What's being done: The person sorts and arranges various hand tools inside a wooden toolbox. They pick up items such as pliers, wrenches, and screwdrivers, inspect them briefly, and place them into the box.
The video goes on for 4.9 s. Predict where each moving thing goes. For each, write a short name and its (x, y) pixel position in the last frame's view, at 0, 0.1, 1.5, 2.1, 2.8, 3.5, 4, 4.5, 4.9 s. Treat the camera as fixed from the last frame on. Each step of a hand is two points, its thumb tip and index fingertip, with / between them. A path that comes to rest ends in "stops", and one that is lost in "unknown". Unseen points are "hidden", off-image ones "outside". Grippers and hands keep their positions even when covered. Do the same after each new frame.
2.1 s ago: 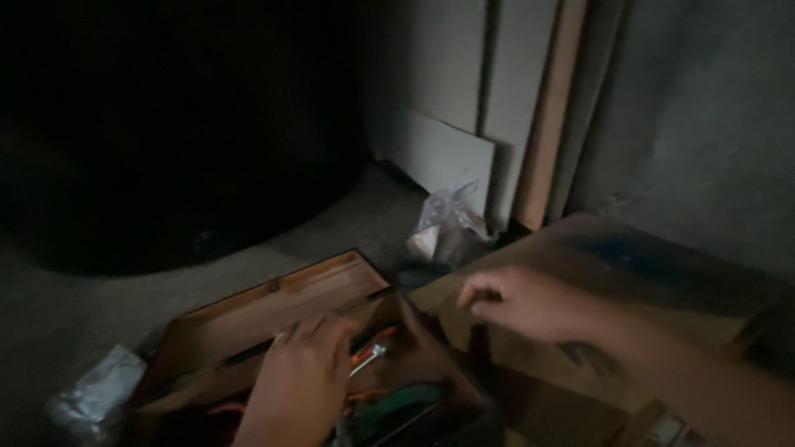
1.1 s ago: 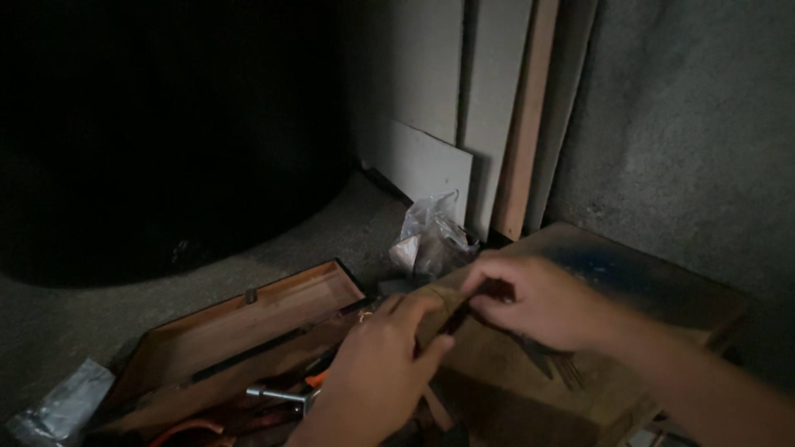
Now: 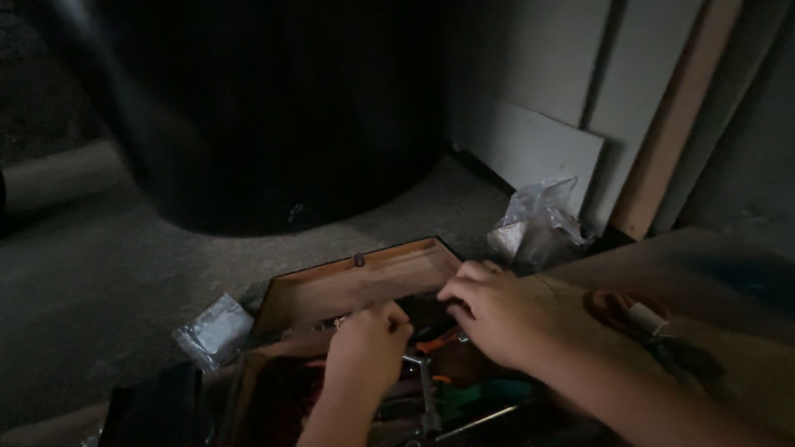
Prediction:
short white pipe fitting: (646, 318) (646, 318) hidden (672, 321) (616, 277) (377, 311) (372, 336) (387, 340) (391, 341)
hex key set in dark holder: (689, 360) (689, 360) hidden (711, 332) (727, 329) (490, 316) (448, 348) (454, 351) (454, 352)
left hand: (409, 328)/(400, 326) (408, 335)/(401, 334) (493, 294)/(497, 275) (646, 322)/(667, 313) (615, 291)/(585, 285) (382, 300)/(369, 313) (378, 343)/(359, 341) (392, 352)/(376, 348) (398, 351)/(381, 350)
right hand: (449, 312)/(442, 299) (454, 321)/(444, 307) (561, 261)/(547, 257) (680, 362)/(672, 339) (711, 356)/(678, 329) (497, 315)/(482, 303) (463, 357)/(451, 347) (476, 354)/(458, 348) (460, 378)/(451, 346)

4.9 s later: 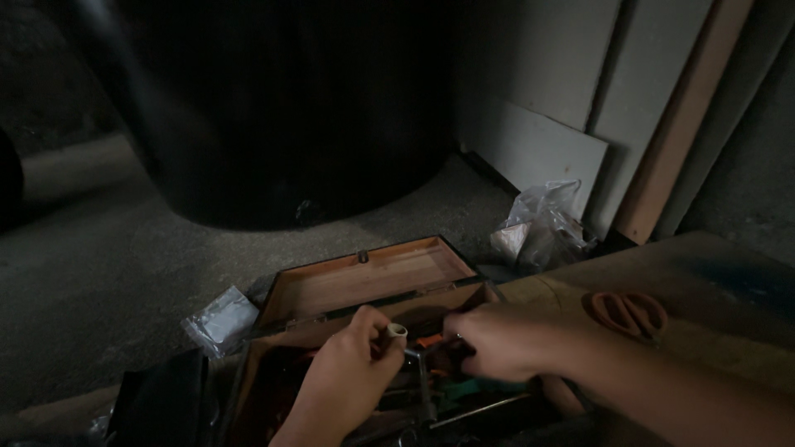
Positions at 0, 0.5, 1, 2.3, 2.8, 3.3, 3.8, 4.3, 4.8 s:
short white pipe fitting: (395, 335) (396, 337) (396, 341) hidden hidden (495, 342) stops
hex key set in dark holder: (457, 348) (445, 336) hidden hidden hidden hidden hidden hidden hidden
thin black hand tool: hidden hidden hidden hidden hidden hidden (592, 282) (508, 279) (372, 305)
left hand: (402, 346)/(384, 344) (400, 351)/(385, 343) (400, 354)/(386, 345) (485, 329)/(460, 310) (538, 292)/(522, 287) (541, 347)/(523, 339) (570, 302)/(565, 282) (496, 284)/(495, 273) (319, 304)/(317, 305)
right hand: (463, 374)/(454, 343) (465, 339)/(449, 336) (463, 353)/(449, 341) (543, 303)/(537, 302) (571, 289)/(563, 290) (605, 301)/(599, 303) (615, 296)/(594, 285) (525, 292)/(513, 276) (418, 310)/(418, 295)

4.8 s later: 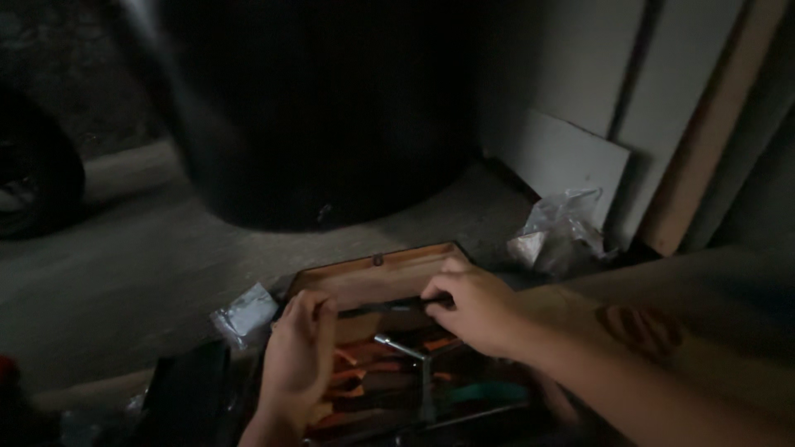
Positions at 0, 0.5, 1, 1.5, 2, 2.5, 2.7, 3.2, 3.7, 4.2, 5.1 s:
orange-handled scissors: (646, 335) (646, 335) (646, 335) (646, 335) (646, 335) (646, 335) (646, 335) (653, 322) (645, 291) (371, 327) (350, 367)
thin black hand tool: (385, 307) (428, 335) (432, 332) hidden hidden hidden hidden hidden hidden hidden hidden
left hand: (335, 303)/(334, 304) (398, 363)/(412, 341) (403, 362)/(413, 332) (391, 359)/(402, 330) (468, 322)/(474, 296) (631, 347)/(614, 318) (629, 350)/(606, 317) (620, 341)/(603, 311) (606, 284)/(580, 250) (352, 298)/(355, 298) (343, 375)/(337, 366)
right hand: (430, 314)/(430, 299) (468, 331)/(458, 325) (470, 329)/(461, 332) (453, 323)/(436, 322) (610, 284)/(607, 281) (654, 373)/(653, 336) (663, 369)/(654, 333) (663, 360)/(651, 323) (659, 293)/(647, 297) (419, 320)/(411, 313) (401, 360)/(391, 360)

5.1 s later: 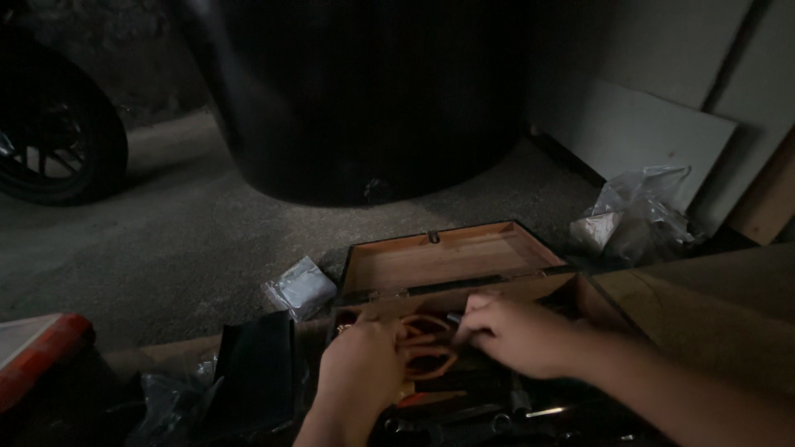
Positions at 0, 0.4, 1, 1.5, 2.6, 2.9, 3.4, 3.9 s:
orange-handled scissors: (432, 345) (441, 342) (405, 385) (405, 385) (405, 385) (405, 385) (405, 385) hidden
red-handled wrench: hidden hidden outside outside outside outside (399, 321) (392, 371)
left hand: (407, 354)/(396, 344) (427, 349)/(420, 325) (399, 317)/(393, 293) (205, 324)/(228, 331) outside outside/(9, 416) (311, 324)/(322, 303) (324, 316)/(336, 305)
right hand: (469, 340)/(456, 340) (485, 333)/(480, 331) (482, 303)/(476, 297) (338, 354)/(339, 350) outside outside (386, 350)/(381, 305) (359, 351)/(375, 324)

